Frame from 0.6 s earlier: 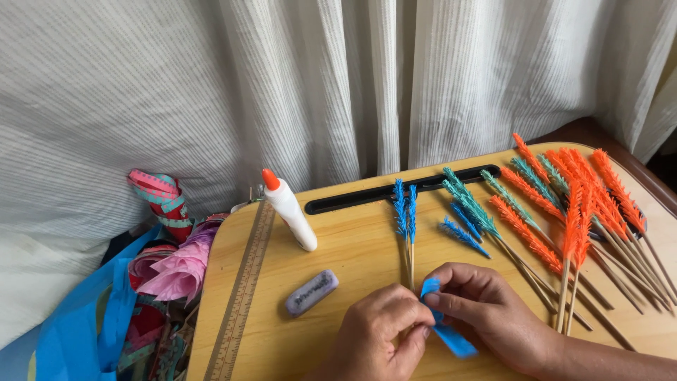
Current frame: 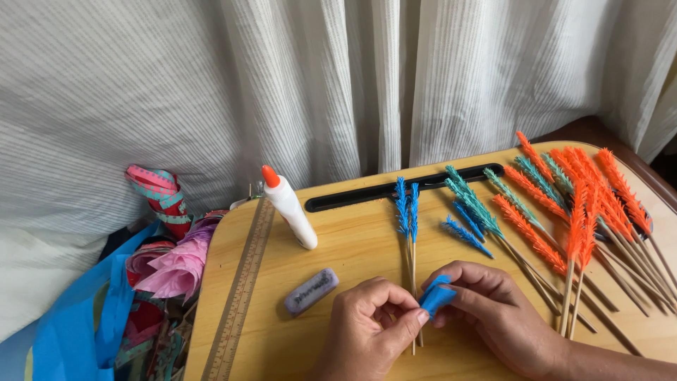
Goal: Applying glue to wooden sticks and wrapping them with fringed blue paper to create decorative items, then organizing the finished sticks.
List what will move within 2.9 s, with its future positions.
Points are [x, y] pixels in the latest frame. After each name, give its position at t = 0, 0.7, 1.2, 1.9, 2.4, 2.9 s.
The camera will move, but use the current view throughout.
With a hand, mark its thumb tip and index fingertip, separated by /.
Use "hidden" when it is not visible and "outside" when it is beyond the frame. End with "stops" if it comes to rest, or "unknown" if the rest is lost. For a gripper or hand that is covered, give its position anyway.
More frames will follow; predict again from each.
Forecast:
left hand: [426, 313]/[418, 315] [425, 309]/[418, 312] [422, 306]/[422, 296] [416, 308]/[419, 308] [416, 307]/[414, 305] [422, 316]/[428, 309]
right hand: [444, 290]/[435, 289] [434, 299]/[426, 308] [439, 296]/[447, 273] [448, 282]/[441, 269] [442, 287]/[438, 285] [447, 277]/[444, 281]

